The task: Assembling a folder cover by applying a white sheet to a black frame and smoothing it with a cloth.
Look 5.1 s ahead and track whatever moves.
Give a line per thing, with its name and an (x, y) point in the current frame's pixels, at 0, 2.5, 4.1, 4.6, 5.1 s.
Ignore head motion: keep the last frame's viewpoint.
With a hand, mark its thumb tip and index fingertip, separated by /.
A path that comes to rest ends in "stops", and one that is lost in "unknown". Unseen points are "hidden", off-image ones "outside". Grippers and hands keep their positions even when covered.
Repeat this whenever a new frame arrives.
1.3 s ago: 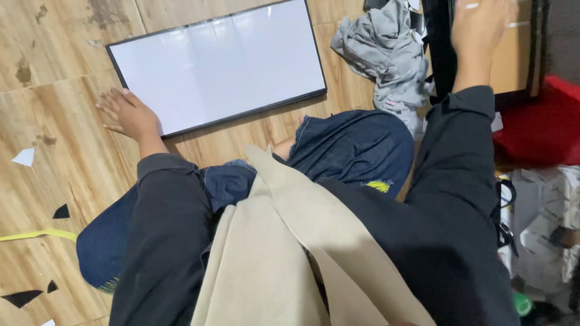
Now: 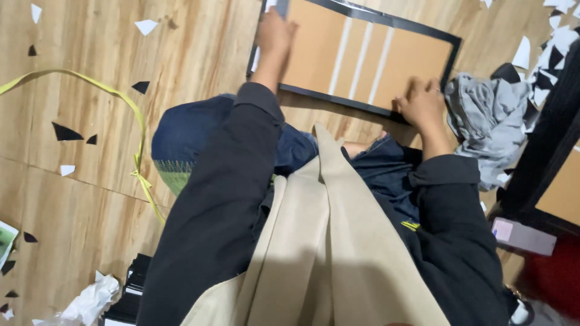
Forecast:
black-edged cardboard folder cover: (356, 58) (344, 57) stops
glossy white sheet: hidden outside (394, 26) (344, 55) (350, 48)
left hand: (297, 22)/(274, 9) outside unknown
right hand: (401, 96)/(410, 82) (392, 91)/(429, 69) (523, 43)/(556, 31) (433, 65)/(428, 57) (444, 55)/(442, 45)

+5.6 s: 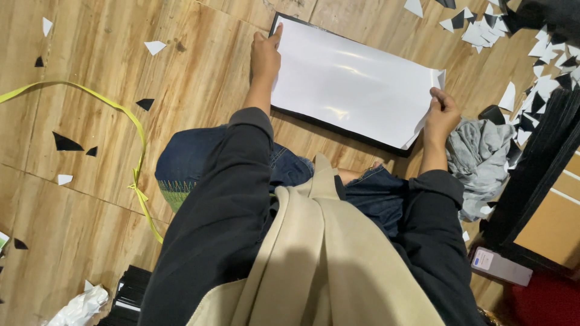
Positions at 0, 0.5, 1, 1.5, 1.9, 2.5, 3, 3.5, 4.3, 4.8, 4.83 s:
grey cloth: (478, 161) (478, 161) (478, 161) (478, 161) (478, 161) (478, 161) (478, 161) (478, 161) (395, 93) (367, 64) (370, 64)
left hand: (265, 50)/(280, 24) (269, 46)/(281, 26) (275, 43)/(282, 24) (270, 49)/(281, 24) (374, 86)/(381, 65) (372, 94)/(384, 73) (325, 74)/(322, 49) (283, 58)/(274, 38) (276, 61)/(262, 44) (279, 58)/(266, 40) (279, 58)/(267, 40)
right hand: (436, 99)/(434, 89) (430, 105)/(434, 92) (433, 101)/(439, 90) (426, 97)/(438, 90) (358, 86)/(379, 66) (428, 102)/(451, 97) (387, 95)/(398, 74) (446, 112)/(467, 111) (421, 85)/(435, 80) (312, 64)/(315, 42) (321, 63)/(324, 41)

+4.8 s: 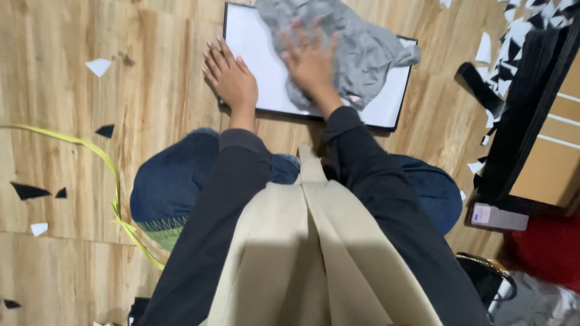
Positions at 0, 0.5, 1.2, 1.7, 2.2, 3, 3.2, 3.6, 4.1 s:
black-edged cardboard folder cover: (556, 122) (556, 122) (556, 122) (556, 122) (556, 122) (556, 122) (556, 122) (556, 122) (567, 138)
grey cloth: (337, 50) (430, 93) (307, 84) (386, 102) (301, 60) (451, 143) stops
left hand: (238, 59)/(220, 42) (243, 59)/(224, 42) (237, 57)/(224, 40) (234, 59)/(214, 45) (235, 63)/(219, 48) (233, 64)/(207, 55) (236, 67)/(206, 58) (240, 69)/(209, 63) (246, 134)/(286, 49)
right hand: (284, 58)/(283, 33) (449, 82)/(451, 83) (273, 84)/(277, 56) (380, 85)/(391, 66) (273, 55)/(266, 34) (476, 97)/(517, 69) outside outside (511, 139)/(545, 139)

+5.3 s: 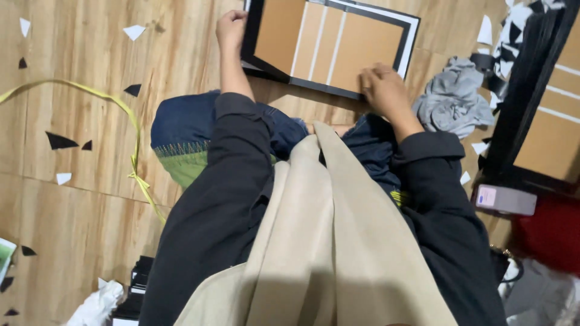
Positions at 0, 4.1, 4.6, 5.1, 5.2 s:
glossy white sheet: hidden hidden (333, 28) (320, 42) (319, 40)

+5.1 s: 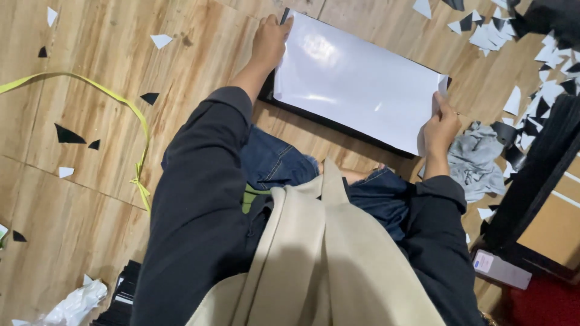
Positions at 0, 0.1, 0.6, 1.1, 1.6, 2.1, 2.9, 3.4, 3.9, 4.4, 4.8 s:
grey cloth: (474, 161) (474, 161) (474, 161) (474, 161) (474, 161) (474, 161) (481, 167) (425, 91) (373, 60) (401, 103) (393, 114)
left hand: (274, 35)/(290, 18) (277, 36)/(289, 18) (274, 39)/(288, 18) (285, 31)/(292, 20) (285, 32)/(291, 19) (282, 36)/(287, 20) (293, 48)/(285, 26) (289, 45)/(279, 24) (289, 49)/(283, 30) (286, 50)/(277, 30) (274, 52)/(267, 33)
right hand: (442, 115)/(437, 93) (441, 112)/(437, 91) (440, 107)/(439, 91) (438, 110)/(440, 94) (441, 107)/(442, 91) (439, 105)/(441, 93) (458, 132)/(501, 139) (443, 70)/(448, 60) (354, 55)/(369, 33) (353, 99)/(375, 82) (357, 102)/(373, 87)

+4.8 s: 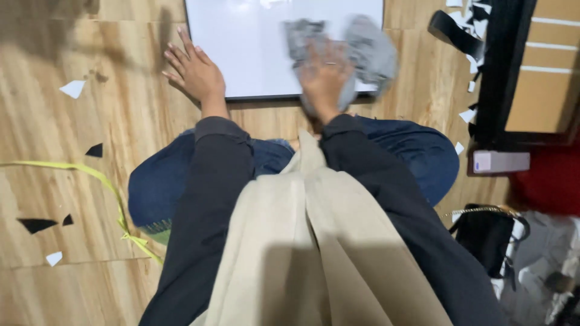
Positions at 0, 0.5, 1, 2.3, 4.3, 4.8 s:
black-edged cardboard folder cover: (546, 47) (546, 47) (558, 50) (299, 35) (313, 40) (313, 40)
grey cloth: (344, 59) (418, 53) (409, 63) (443, 53) (447, 66) (447, 66)
left hand: (195, 49)/(177, 33) (194, 54)/(177, 43) (189, 52)/(170, 44) (219, 42)/(193, 35) unknown
right hand: (301, 64)/(310, 41) (398, 40)/(445, 16) (505, 79)/(541, 75) (408, 47)/(423, 47) (343, 47)/(360, 19) (433, 29)/(442, 8)

